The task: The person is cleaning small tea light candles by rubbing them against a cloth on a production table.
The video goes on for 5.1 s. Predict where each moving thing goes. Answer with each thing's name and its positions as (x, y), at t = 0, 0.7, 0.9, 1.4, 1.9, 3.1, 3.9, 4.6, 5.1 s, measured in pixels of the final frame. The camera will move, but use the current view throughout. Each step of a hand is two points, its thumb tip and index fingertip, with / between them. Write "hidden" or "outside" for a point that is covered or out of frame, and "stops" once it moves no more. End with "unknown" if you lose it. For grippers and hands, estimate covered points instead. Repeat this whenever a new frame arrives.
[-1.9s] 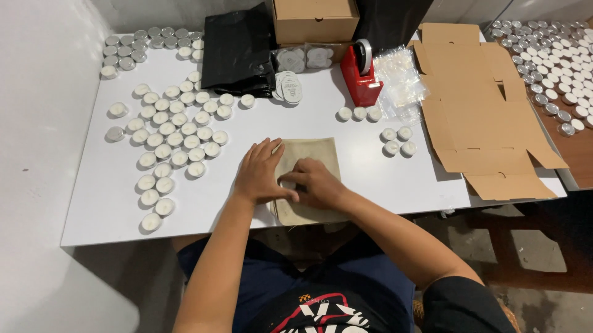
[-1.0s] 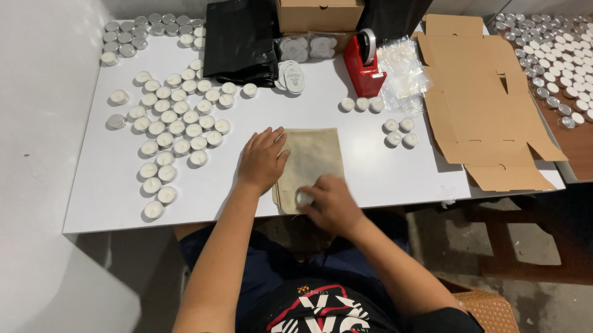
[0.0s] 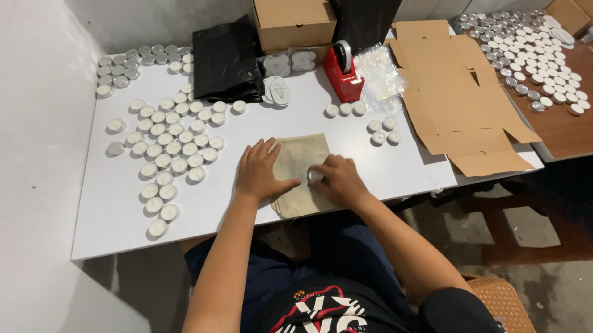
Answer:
white tea light candle: (314, 176) (318, 149) (322, 161) (322, 157) (306, 141) (320, 159) (316, 149) (320, 111) (318, 109)
left hand: (302, 182)/(278, 147) (303, 187)/(278, 148) (304, 187)/(278, 147) (306, 190)/(278, 147) (305, 194)/(276, 146) (315, 206)/(298, 150) (313, 212)/(298, 149) (314, 214)/(298, 152) (315, 203)/(297, 149)
right hand: (312, 183)/(311, 169) (318, 154)/(317, 143) (321, 166)/(321, 155) (322, 164)/(321, 153) (304, 145)/(307, 135) (322, 167)/(319, 155) (315, 157)/(314, 144) (320, 119)/(317, 98) (302, 174)/(300, 150)

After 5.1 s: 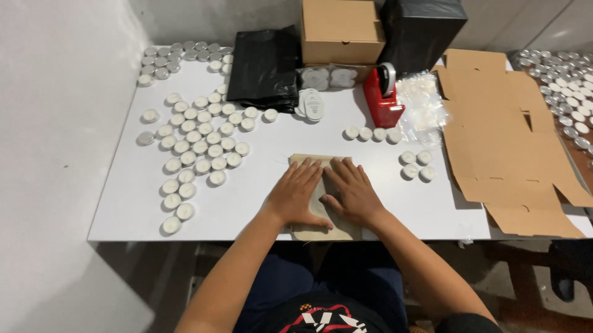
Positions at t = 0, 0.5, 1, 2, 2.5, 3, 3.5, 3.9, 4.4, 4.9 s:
white tea light candle: (242, 149) (242, 149) (244, 150) (316, 189) (309, 207) (327, 176) (307, 213) (319, 226) (316, 202) hidden
left hand: (333, 230)/(322, 170) (243, 158)/(240, 145) (247, 159)/(241, 149) (316, 212)/(308, 170) (314, 224)/(306, 170) (315, 233)/(306, 169) (308, 227)/(307, 171) (314, 243)/(308, 174) (296, 195)/(307, 169) (295, 195)/(307, 169)
right hand: (323, 196)/(325, 170) (315, 205)/(321, 170) (314, 204)/(322, 171) (321, 203)/(324, 171) (308, 213)/(302, 199) (328, 182)/(325, 171) (304, 222)/(307, 220) (320, 231)/(315, 218) (314, 208)/(310, 195) (300, 215)/(299, 208)

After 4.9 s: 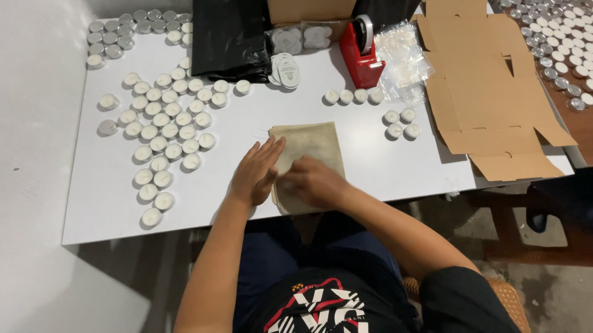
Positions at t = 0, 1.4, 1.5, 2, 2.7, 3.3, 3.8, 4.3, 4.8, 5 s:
white tea light candle: hidden (338, 169) (337, 148) (329, 134) (325, 139) (321, 143) (320, 147) (318, 150) (295, 187) (312, 143)
left hand: (276, 170)/(286, 142) (334, 205)/(319, 143) (334, 204)/(318, 143) (334, 205)/(318, 143) (325, 191)/(294, 130) (315, 203)/(286, 140) (295, 211)/(274, 149) (305, 213)/(273, 149) (295, 212)/(273, 148) (302, 213)/(273, 148)
right hand: (285, 190)/(283, 183) (336, 175)/(332, 162) (337, 152)/(334, 140) (329, 138)/(325, 127) (304, 137)/(301, 127) (323, 149)/(319, 139) (290, 198)/(289, 188) (319, 156)/(314, 146) (291, 194)/(293, 191) (306, 154)/(304, 144)

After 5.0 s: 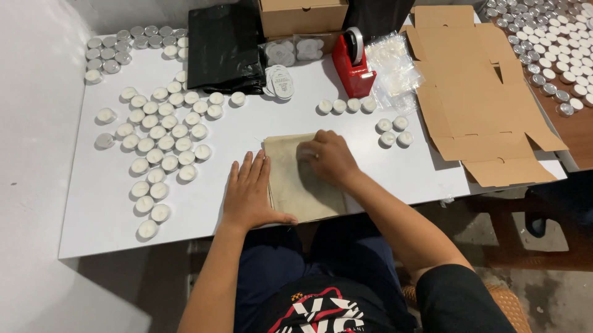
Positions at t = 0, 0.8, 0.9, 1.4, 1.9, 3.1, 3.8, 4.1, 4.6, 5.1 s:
white tea light candle: (307, 153) (325, 165) (328, 167) (341, 175) (368, 129) (362, 128) stops
white tea light candle: (202, 153) (202, 153) (202, 153) (202, 153) (202, 153) hidden (290, 173) (289, 170) (295, 167) (290, 173)
left hand: (298, 222)/(268, 158) (293, 222)/(269, 157) (295, 223)/(268, 158) (300, 225)/(270, 160) (301, 226)/(269, 161) (221, 169)/(231, 158) (294, 186)/(295, 157) (298, 208)/(272, 157) (297, 224)/(273, 158) (297, 229)/(274, 157)
right hand: (302, 163)/(299, 153) (282, 191)/(279, 183) (283, 193)/(279, 184) (340, 183)/(333, 171) (365, 136)/(364, 120) (294, 197)/(295, 166) (298, 195)/(300, 166) (288, 177)/(284, 164) (297, 177)/(293, 161) (289, 182)/(286, 167)

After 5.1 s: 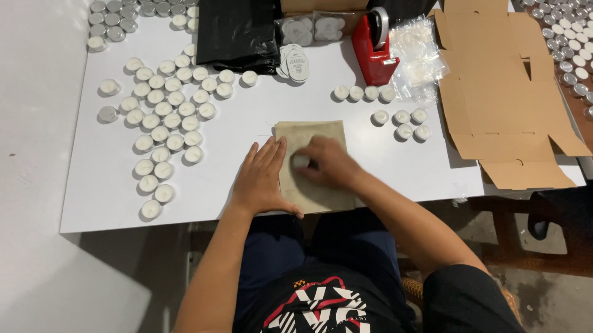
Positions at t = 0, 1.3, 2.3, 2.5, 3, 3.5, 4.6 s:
white tea light candle: (300, 161) (316, 134) (323, 130) (292, 188) (316, 138) (301, 151) (313, 196)
right hand: (299, 170)/(296, 154) (313, 143)/(315, 127) (321, 136)/(322, 123) (292, 195)/(285, 182) (315, 146)/(312, 130) (298, 159)/(296, 144) (313, 203)/(309, 189)

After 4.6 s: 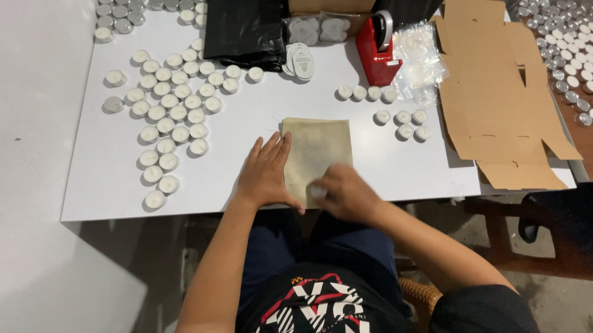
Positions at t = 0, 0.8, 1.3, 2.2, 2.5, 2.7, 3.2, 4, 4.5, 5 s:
white tea light candle: (318, 191) (329, 163) (349, 164) (368, 164) (359, 154) (364, 148) (367, 149) (325, 169) (307, 160) (290, 159)
folded beige cloth: (317, 164) (317, 164) (317, 164) (317, 164) (319, 166) (316, 169) (299, 142) (291, 162) stops
left hand: (309, 215)/(290, 137) (308, 217)/(289, 139) (312, 214)/(296, 144) (336, 200)/(334, 135) (340, 168)/(327, 119) (322, 144)/(316, 129) (314, 171)/(322, 167) (323, 217)/(323, 193) (300, 215)/(304, 193) (294, 221)/(296, 201)
right hand: (315, 199)/(313, 185) (327, 174)/(323, 155) (347, 171)/(345, 156) (368, 170)/(362, 155) (361, 158)/(358, 144) (366, 155)/(366, 139) (368, 155)/(368, 140) (324, 177)/(320, 162) (304, 168)/(299, 154) (288, 168)/(285, 152)

